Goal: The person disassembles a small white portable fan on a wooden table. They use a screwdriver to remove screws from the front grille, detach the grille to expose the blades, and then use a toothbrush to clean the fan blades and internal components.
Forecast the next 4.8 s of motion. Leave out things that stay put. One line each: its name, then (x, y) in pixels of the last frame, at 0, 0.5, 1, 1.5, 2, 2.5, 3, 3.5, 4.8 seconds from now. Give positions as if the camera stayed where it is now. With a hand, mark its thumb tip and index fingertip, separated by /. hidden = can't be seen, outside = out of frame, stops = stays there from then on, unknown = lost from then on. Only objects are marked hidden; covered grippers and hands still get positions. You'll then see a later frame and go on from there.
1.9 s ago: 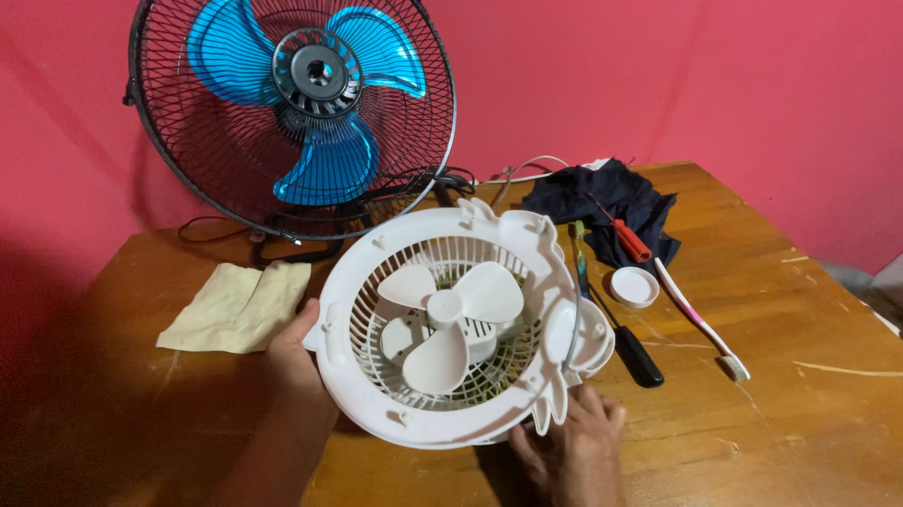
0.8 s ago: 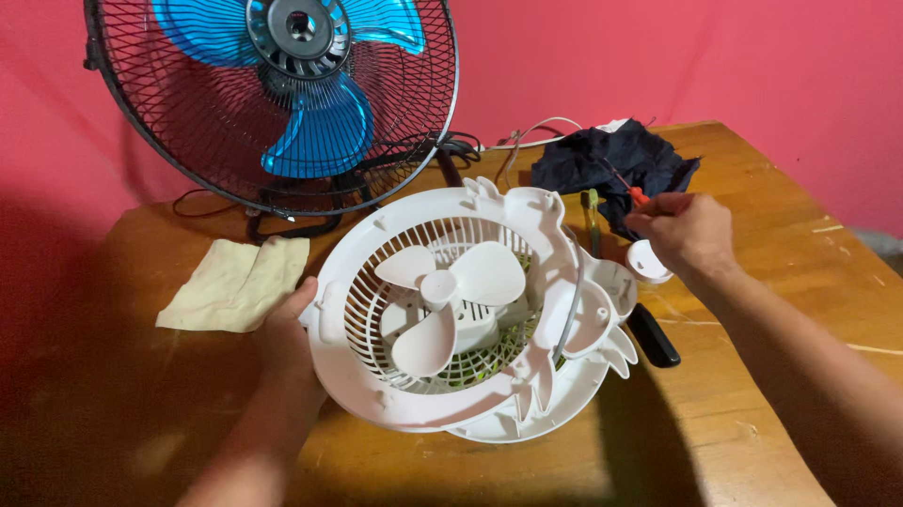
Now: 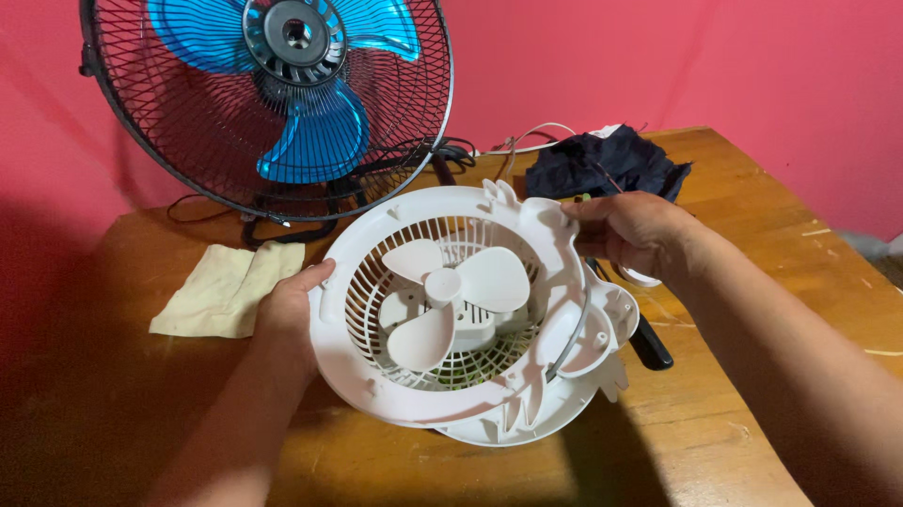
white fan rear housing with blades: (447, 300) (435, 302) (434, 299) (455, 285) (459, 295) (475, 275) (558, 209) (597, 131) (536, 161)
white fan front cover with green grille: (501, 342) (501, 342) (501, 342) (501, 342) (501, 342) (501, 342) (501, 342) (489, 338) (480, 341)
left hand: (327, 263)/(353, 264) (322, 277)/(345, 281) (308, 279)/(334, 279) (343, 228)/(362, 225) (332, 207)/(359, 214) (320, 189)/(377, 204) (373, 242)/(384, 245) (388, 353)/(390, 333) (381, 351)/(385, 338)
right hand: (571, 202)/(558, 211) (610, 214)/(602, 217) (647, 214)/(637, 216) (550, 184)/(544, 207) (550, 217)/(556, 226) (568, 216)/(573, 250) (657, 205)/(622, 214) (633, 215)/(613, 219) (626, 190)/(618, 212)

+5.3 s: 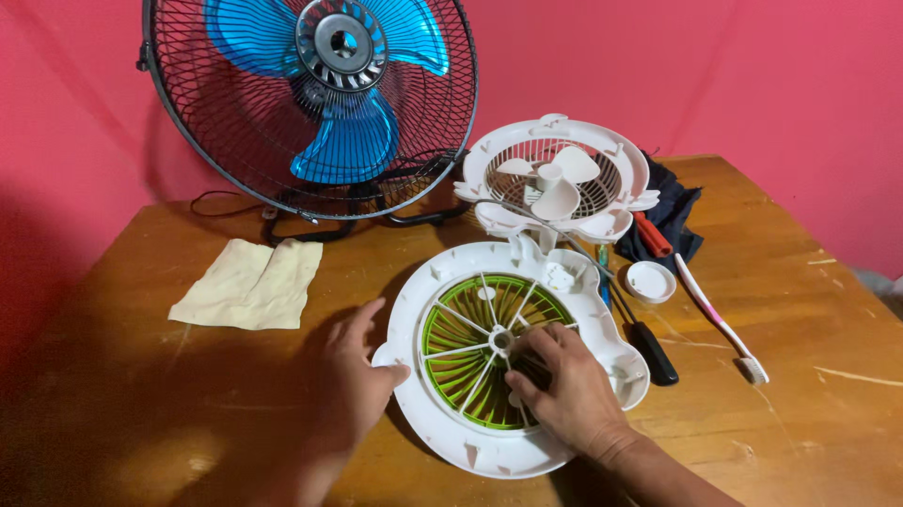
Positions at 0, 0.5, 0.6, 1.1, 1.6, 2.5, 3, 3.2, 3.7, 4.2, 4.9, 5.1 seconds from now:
white fan front cover with green grille: (501, 349) (497, 354) (496, 353) (509, 350) (509, 350) (509, 350) (509, 350) (509, 350) (506, 346) (503, 346) (436, 342) (433, 345)
left hand: (402, 364)/(378, 306) (405, 341)/(416, 317) (406, 340)/(413, 326) (444, 309)/(448, 303) (479, 306)/(487, 289) (437, 413)/(430, 392) (423, 389)/(424, 377) (505, 351)/(501, 347) (563, 337)/(564, 283) (537, 352)/(532, 289) (454, 334)/(463, 292) (447, 335)/(456, 292)
right hand: (513, 374)/(519, 348) (506, 388)/(511, 364) (507, 388)/(510, 362) (510, 332)/(514, 330) (632, 266)/(630, 278) (527, 390)/(526, 376) (532, 384)/(530, 373) (526, 339)/(520, 355) (648, 260)/(655, 270) (662, 251)/(665, 262) (600, 219)/(595, 212) (598, 232)/(594, 222)

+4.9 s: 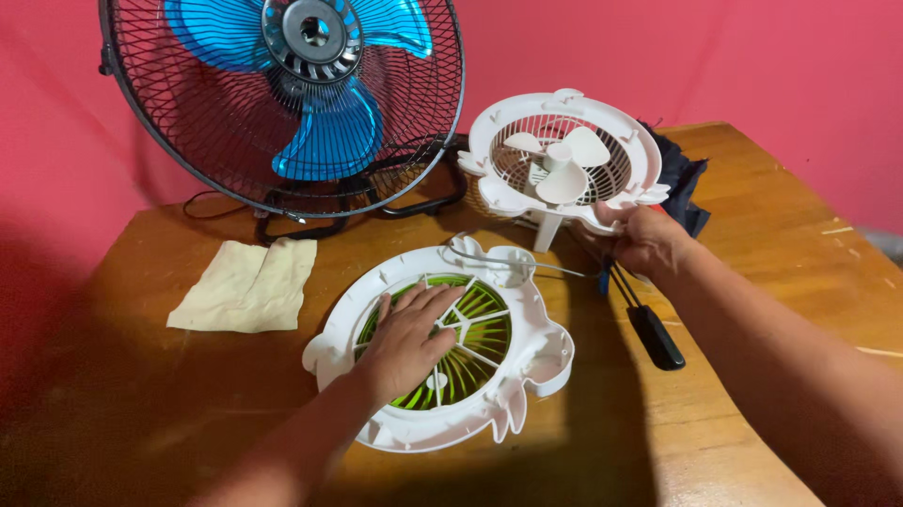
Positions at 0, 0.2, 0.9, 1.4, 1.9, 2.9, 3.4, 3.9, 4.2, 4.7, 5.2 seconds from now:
white fan front cover with green grille: (433, 339) (430, 343) (428, 352) (424, 355) (402, 345) (405, 360) (413, 348) (417, 347) (415, 343) (424, 333) (423, 338)
blue-green toothbrush: (605, 266) (605, 266) (605, 266) (605, 266) (605, 266) (605, 266) (603, 269) (599, 276) (612, 380) (445, 268) (432, 276)
left hand: (450, 332)/(458, 287) (443, 333)/(451, 288) (437, 333)/(439, 292) (445, 469)/(467, 404) (377, 433)/(391, 388) (303, 406)/(292, 356) (309, 350)/(338, 344) (318, 349)/(339, 337) (320, 343)/(324, 345) (351, 327)/(328, 322) (418, 330)/(413, 326)
right hand: (600, 201)/(595, 193) (598, 215)/(593, 203) (639, 237)/(627, 247) (666, 324)/(679, 321) (682, 321)/(692, 309) (639, 285)/(667, 278) (598, 290)/(611, 280) (603, 266)/(608, 278) (643, 370)/(648, 381) (481, 311)/(481, 294) (469, 306)/(475, 287)

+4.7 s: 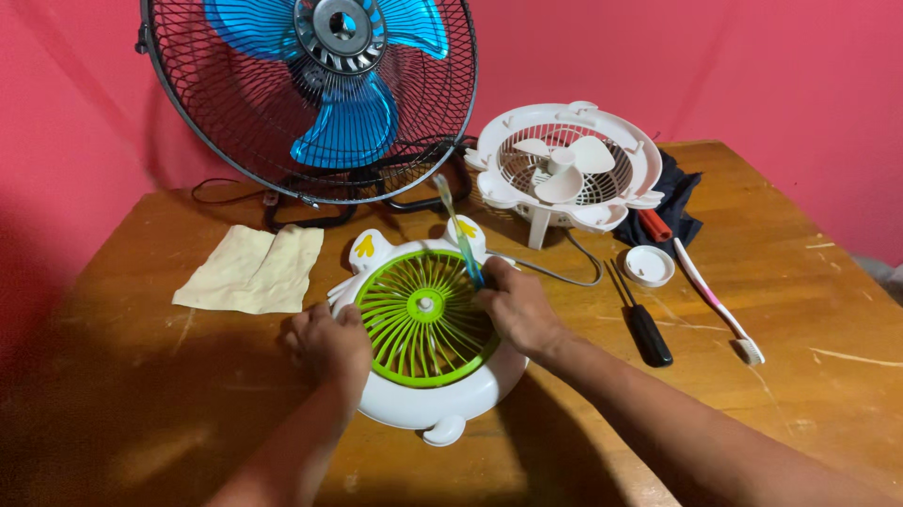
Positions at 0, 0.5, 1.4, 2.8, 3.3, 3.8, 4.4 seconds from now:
blue-green toothbrush: (461, 239) (447, 250) (442, 253) stops
left hand: (354, 308)/(332, 303) (421, 312)/(416, 308) (397, 264)/(406, 275) (424, 305)/(434, 302) (205, 300)/(215, 308) (401, 310)/(403, 288) (335, 284)/(336, 292)
right hand: (483, 296)/(483, 281) (471, 291)/(477, 274) (469, 294)/(475, 277) stops

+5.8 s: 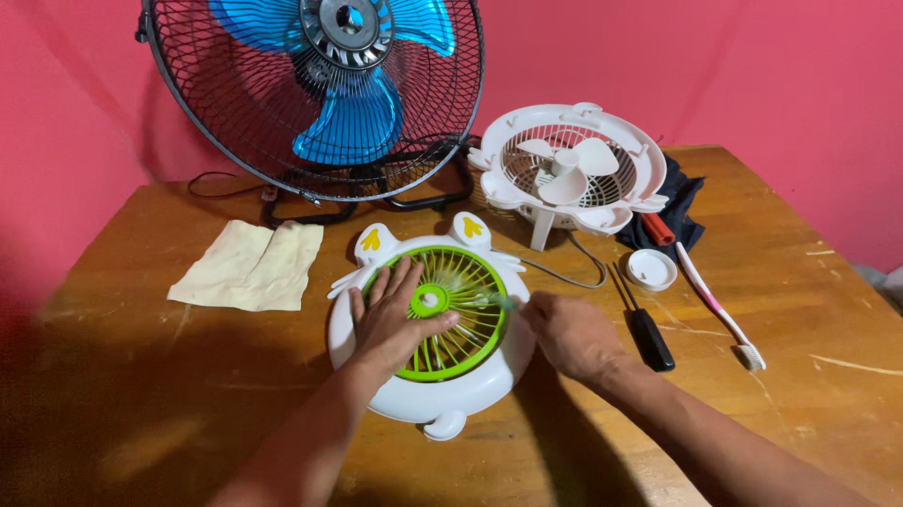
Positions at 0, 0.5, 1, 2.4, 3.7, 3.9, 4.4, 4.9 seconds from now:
blue-green toothbrush: (511, 303) (489, 292) (512, 293) (485, 309) (484, 284) (506, 279) (494, 284) (504, 272)
left hand: (451, 326)/(417, 262) (461, 332)/(409, 258) (443, 339)/(432, 260) (453, 336)/(409, 259) (433, 346)/(400, 261) (426, 348)/(406, 261) (443, 322)/(409, 258) (445, 341)/(397, 255)
right hand: (524, 306)/(537, 320) (517, 304)/(529, 315) (519, 299)/(530, 315) (511, 316)/(522, 327) (505, 292)/(515, 302) (506, 284)/(518, 297) (499, 283)/(512, 303) (504, 279)/(515, 294)

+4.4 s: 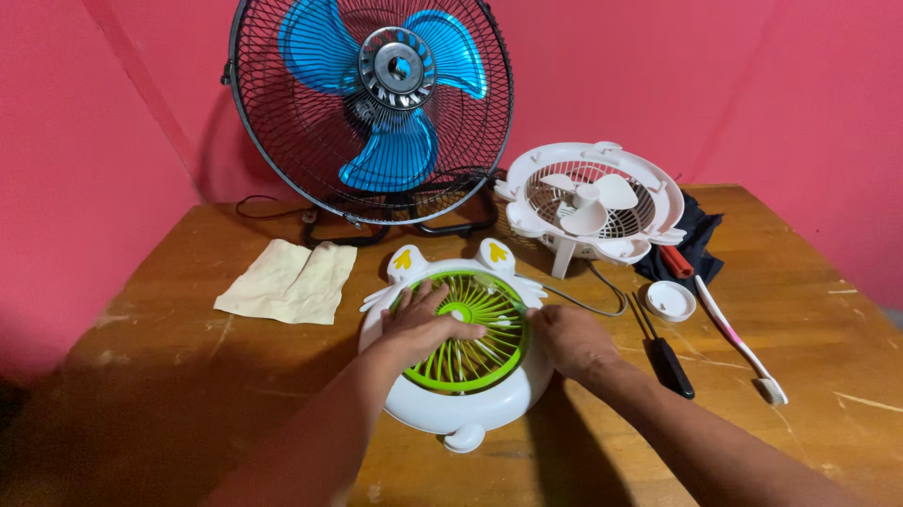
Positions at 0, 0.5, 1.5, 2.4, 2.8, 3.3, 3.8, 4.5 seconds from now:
blue-green toothbrush: (522, 308) (532, 297) (524, 292) (514, 306) (526, 288) (519, 300) (532, 300) (525, 304)
left hand: (472, 342)/(442, 280) (474, 360)/(432, 276) (461, 365)/(411, 283) (452, 363)/(419, 285) (448, 364)/(422, 286) (464, 353)/(425, 287) (473, 367)/(423, 284) (477, 358)/(423, 280)
right hand: (528, 307)/(539, 327) (532, 304)/(543, 319) (525, 301)/(538, 307) (520, 309)/(526, 313) (530, 295)/(539, 301) (525, 303)/(535, 311) (546, 306)/(556, 316) (542, 314)/(554, 326)

